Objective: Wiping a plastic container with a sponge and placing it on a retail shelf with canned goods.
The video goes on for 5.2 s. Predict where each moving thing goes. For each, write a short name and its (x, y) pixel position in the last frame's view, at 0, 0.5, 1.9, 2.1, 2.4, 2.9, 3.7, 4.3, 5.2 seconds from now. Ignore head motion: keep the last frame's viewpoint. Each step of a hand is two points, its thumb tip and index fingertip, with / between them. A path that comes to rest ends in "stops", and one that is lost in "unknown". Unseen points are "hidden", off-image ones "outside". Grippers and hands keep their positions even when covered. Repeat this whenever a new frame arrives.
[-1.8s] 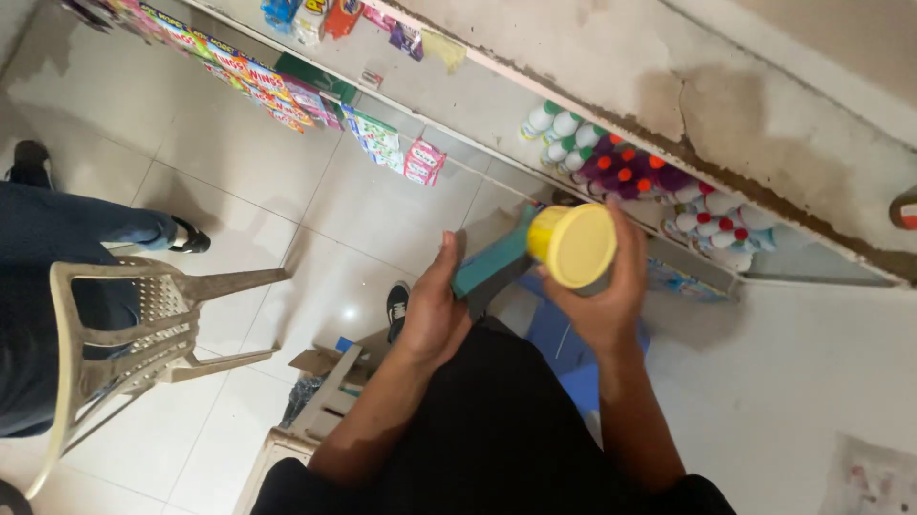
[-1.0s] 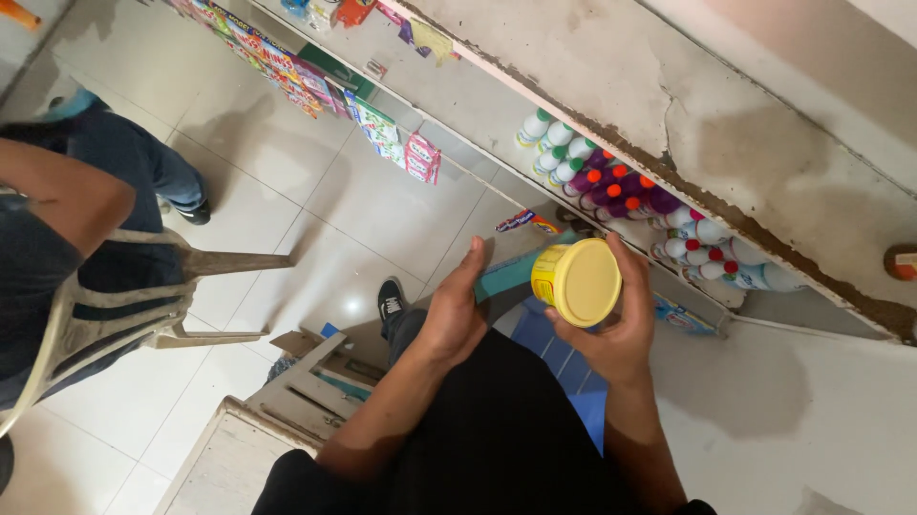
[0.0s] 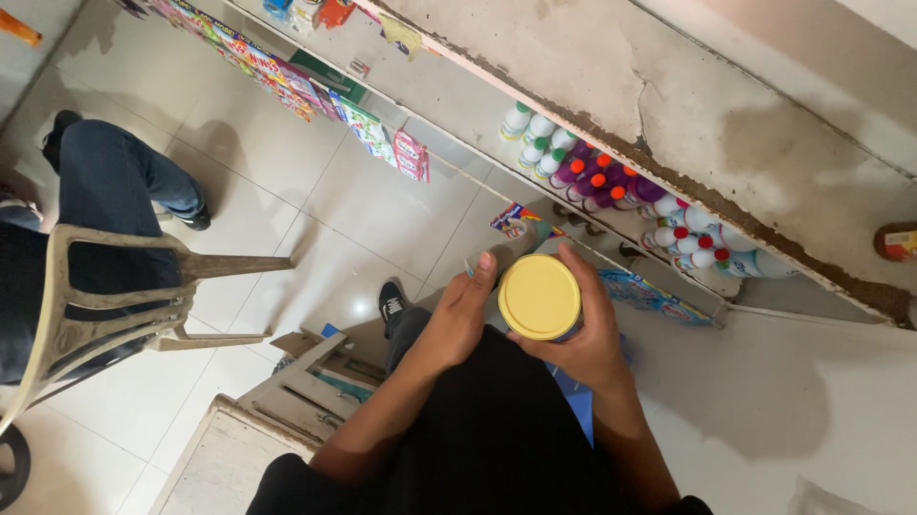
yellow plastic tub with lid: (540, 298) (536, 299) (536, 297) (558, 279) (579, 286) (565, 294) (570, 300) (569, 308) (600, 304)
flat teal and grey sponge: (487, 269) (498, 260) (484, 277) (512, 255) (550, 250) (554, 276) (570, 294) (565, 276) (510, 300)
left hand: (482, 260)/(511, 284) (481, 259)/(515, 285) (477, 264)/(507, 283) (499, 281)/(527, 276) (547, 302)/(557, 257) (557, 329)/(568, 284) (559, 320)/(560, 309) (566, 300)/(567, 285) (501, 302)/(506, 291)
right hand: (510, 340)/(566, 248) (503, 339)/(553, 251) (505, 332)/(556, 252) (521, 311)/(601, 237) (532, 314)/(622, 250) (529, 315)/(593, 244) (536, 322)/(605, 256) (530, 331)/(614, 258) (611, 323)/(627, 252)

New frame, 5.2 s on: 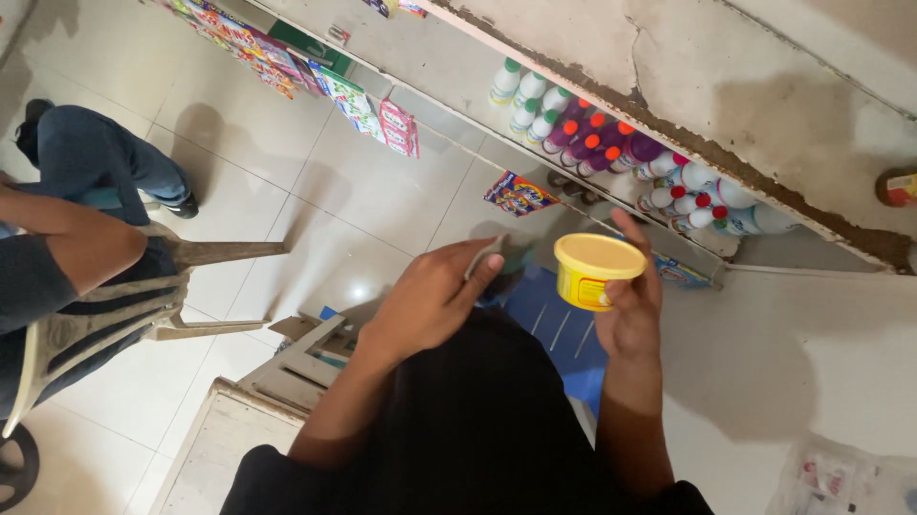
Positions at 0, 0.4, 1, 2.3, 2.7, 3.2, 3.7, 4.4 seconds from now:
yellow plastic tub with lid: (596, 269) (549, 285) (555, 269) (534, 265) (527, 274) (544, 272) (544, 263) (538, 270)
flat teal and grey sponge: (504, 265) (513, 257) (519, 265) (518, 272) (473, 258) (516, 271) (506, 262) (503, 261)
left hand: (495, 266)/(499, 257) (520, 284)/(532, 262) (522, 292)/(528, 280) (526, 296)/(535, 291) (484, 250)/(490, 269) (528, 286)/(535, 269) (512, 269)/(515, 289) (525, 291)/(527, 268)
right hand: (607, 286)/(622, 215) (534, 324)/(577, 223) (532, 310)/(589, 223) (512, 294)/(575, 218) (504, 312)/(569, 221) (506, 304)/(570, 221) (512, 299)/(582, 221) (510, 301)/(562, 224)

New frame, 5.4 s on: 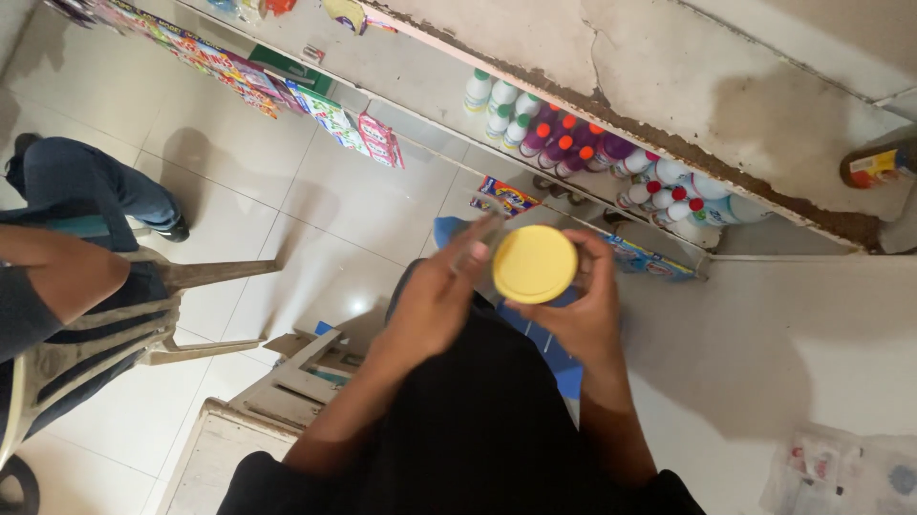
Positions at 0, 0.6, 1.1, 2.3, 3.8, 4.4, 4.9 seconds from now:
yellow plastic tub with lid: (534, 265) (550, 288) (528, 289) (575, 269) (537, 266) (546, 277) (581, 281)
flat teal and grey sponge: (479, 239) (552, 252) (509, 259) (518, 264) (478, 237) (500, 242) (566, 248)
left hand: (482, 254)/(498, 224) (537, 304)/(555, 265) (523, 288)/(524, 248) (488, 289)/(510, 277) (457, 247)/(469, 296) (506, 270)/(519, 241) (553, 284)/(570, 266)
right hand: (508, 309)/(571, 236) (520, 302)/(567, 239) (499, 320)/(536, 251) (603, 271)/(577, 249) (509, 299)/(563, 232) (525, 314)/(568, 243) (537, 291)/(604, 245)

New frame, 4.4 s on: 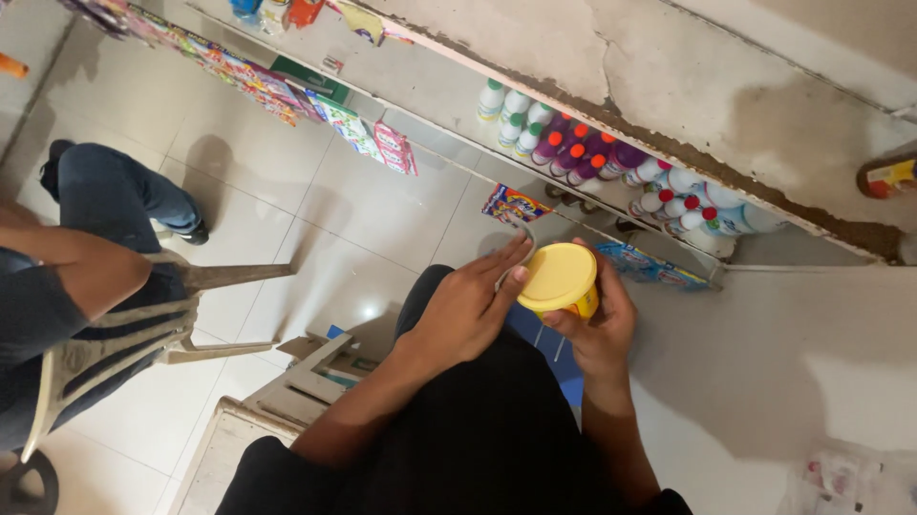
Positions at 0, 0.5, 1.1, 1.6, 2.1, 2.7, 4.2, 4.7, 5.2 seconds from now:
yellow plastic tub with lid: (560, 280) (596, 285) (525, 269) (543, 269) (549, 271) stops
flat teal and grey sponge: (516, 246) (582, 252) (489, 245) (514, 241) (524, 240) (523, 240) (538, 238) stops
left hand: (523, 273)/(534, 244) (570, 288)/(586, 270) (471, 268)/(496, 258) (499, 270)/(525, 261) (510, 268)/(535, 261) (504, 269)/(531, 258) (511, 267)/(541, 264) (505, 265)/(534, 276) (512, 264)/(539, 278)
right hand: (539, 317)/(583, 246) (551, 294)/(619, 249) (497, 307)/(537, 234) (509, 304)/(546, 237) (517, 305)/(555, 240) (514, 305)/(550, 239) (524, 298)/(560, 235) stops

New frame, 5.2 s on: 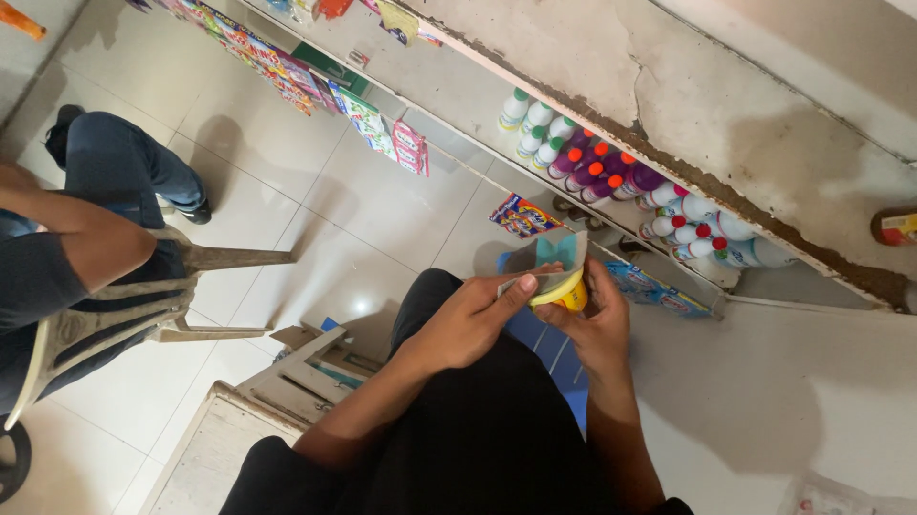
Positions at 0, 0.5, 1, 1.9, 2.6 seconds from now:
yellow plastic tub with lid: (563, 288) (569, 289) (575, 273) (568, 273) (583, 287)
left hand: (531, 277)/(555, 293) (534, 287)/(558, 281) (521, 264)/(515, 313) (524, 270)/(515, 320) (557, 286)/(560, 286)
right hand: (531, 314)/(571, 252) (533, 317)/(575, 256) (541, 299)/(593, 246) (532, 299)/(595, 240) (540, 309)/(605, 255)

